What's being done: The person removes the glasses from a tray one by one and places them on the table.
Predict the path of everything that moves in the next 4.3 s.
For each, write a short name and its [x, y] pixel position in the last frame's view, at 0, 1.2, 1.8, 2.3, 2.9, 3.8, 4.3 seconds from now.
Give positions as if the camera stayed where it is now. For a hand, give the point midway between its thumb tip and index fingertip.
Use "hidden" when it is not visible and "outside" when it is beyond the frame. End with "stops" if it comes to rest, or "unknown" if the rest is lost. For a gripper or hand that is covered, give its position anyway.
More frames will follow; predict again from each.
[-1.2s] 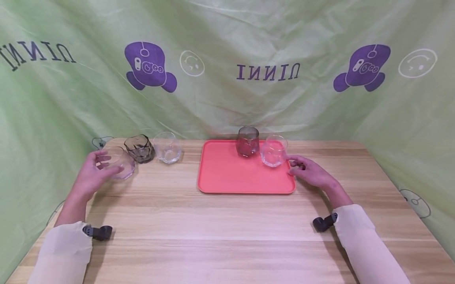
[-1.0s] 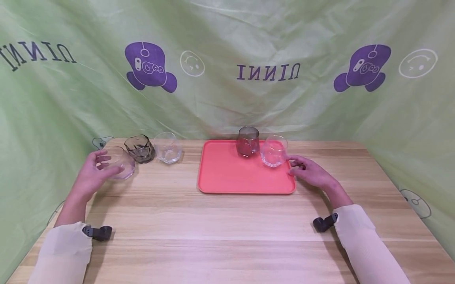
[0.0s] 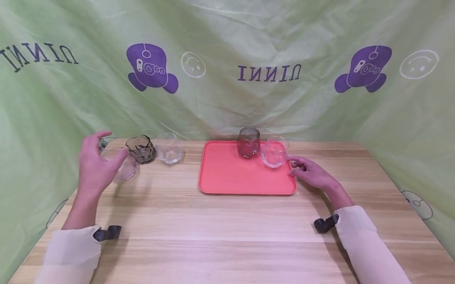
left hand: [117, 140] [217, 145] [237, 142] [246, 140] [249, 138] stops

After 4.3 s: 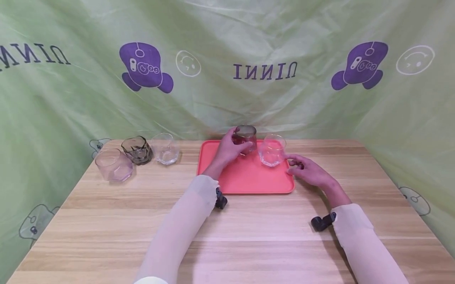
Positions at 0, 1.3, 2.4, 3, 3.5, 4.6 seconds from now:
smoky gray faceted glass: [245, 140] [226, 146] [181, 154] [161, 159] [144, 163] [143, 166]
left hand: [246, 135] [227, 142] [179, 151] [157, 157] [140, 161] [140, 164]

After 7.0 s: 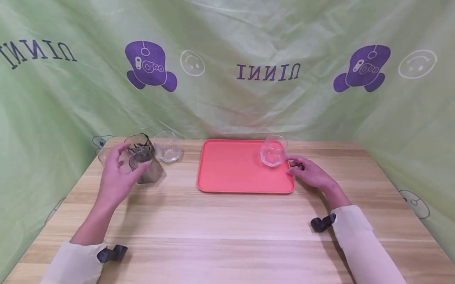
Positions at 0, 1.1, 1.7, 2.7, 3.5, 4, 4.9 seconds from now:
clear faceted glass: [274, 151] [274, 151] [274, 151] [275, 150] [274, 150] [274, 150] [255, 149]
left hand: [136, 152] [219, 151] [254, 148] [277, 145] [276, 147] [276, 147] [257, 145]

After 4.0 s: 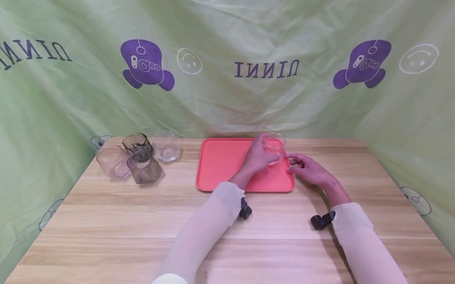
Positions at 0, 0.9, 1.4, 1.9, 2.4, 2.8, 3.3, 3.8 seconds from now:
clear faceted glass: [273, 148] [254, 148] [224, 148] [192, 150] [181, 158] [179, 161] stops
left hand: [275, 146] [256, 144] [225, 145] [194, 146] [180, 152] [178, 157] stops

